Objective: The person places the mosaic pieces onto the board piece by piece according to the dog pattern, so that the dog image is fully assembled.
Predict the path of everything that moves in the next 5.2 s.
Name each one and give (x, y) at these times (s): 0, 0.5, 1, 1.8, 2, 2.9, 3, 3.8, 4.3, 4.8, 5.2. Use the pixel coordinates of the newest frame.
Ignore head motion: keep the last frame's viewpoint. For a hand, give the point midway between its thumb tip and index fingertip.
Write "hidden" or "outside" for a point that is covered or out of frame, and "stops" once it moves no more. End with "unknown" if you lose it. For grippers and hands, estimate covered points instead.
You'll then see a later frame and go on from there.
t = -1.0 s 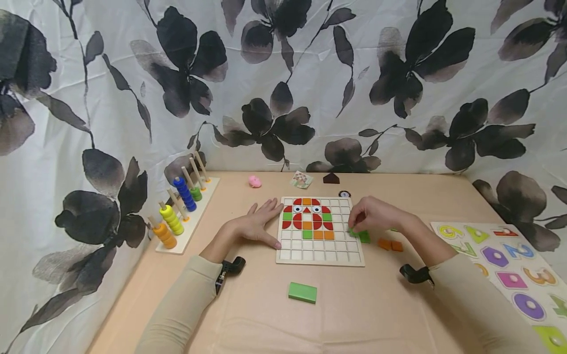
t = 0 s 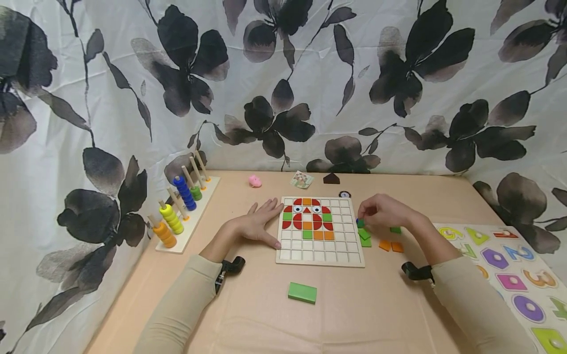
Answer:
green square tile: (364, 234) (364, 234) (364, 234) (364, 234) (364, 234) hidden hidden hidden (365, 236) (321, 236) (307, 245)
dark green quarter-circle tile: (361, 223) (341, 237) stops
blue leaf-shaped tile: hidden hidden hidden (359, 220) (360, 220) (350, 237) stops
right hand: (361, 222) (340, 239) (337, 240) (358, 223) (358, 223) (348, 239) (348, 239) (349, 231) (367, 238) (321, 240) (305, 251)

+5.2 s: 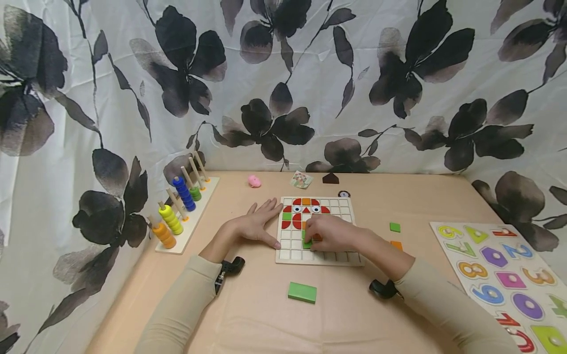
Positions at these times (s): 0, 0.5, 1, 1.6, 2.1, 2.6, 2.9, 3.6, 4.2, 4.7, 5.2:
orange square tile: (396, 245) (396, 245) (396, 245) (396, 245) (365, 227) (317, 243) stops
orange square tile: (384, 243) (384, 243) (384, 243) (384, 243) (384, 243) (384, 243) (384, 243) (384, 243) (381, 244) (342, 234) (330, 243)
right hand: (305, 250) (306, 252) (336, 229) (395, 247) (366, 229) (315, 245) (314, 246) (343, 232) (380, 248) (342, 234) (327, 243)

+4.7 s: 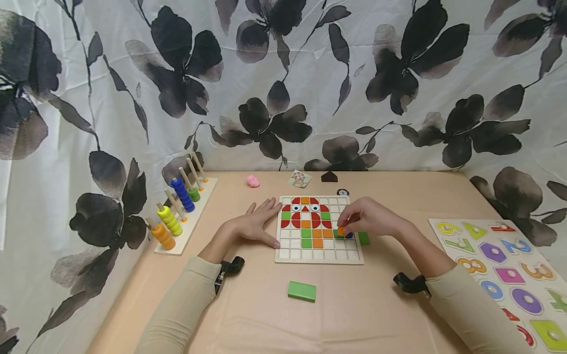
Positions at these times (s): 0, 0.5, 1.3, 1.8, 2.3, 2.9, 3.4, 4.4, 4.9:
orange square tile: (341, 231) (329, 240) stops
green square tile: (393, 222) (393, 222) (393, 223) (393, 223) (373, 214) (340, 242) stops
green square tile: (362, 230) (362, 230) (362, 230) (362, 230) (362, 230) hidden hidden (362, 229) (351, 217)
right hand: (341, 231) (326, 240) (342, 222) (390, 224) (372, 215) (337, 241) (337, 242) (361, 230) (351, 217)

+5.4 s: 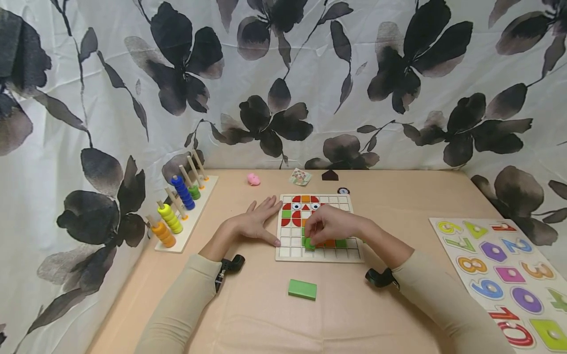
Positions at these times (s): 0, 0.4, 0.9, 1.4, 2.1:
right hand: (308, 243) (303, 253) (302, 253) (350, 227) (365, 237)

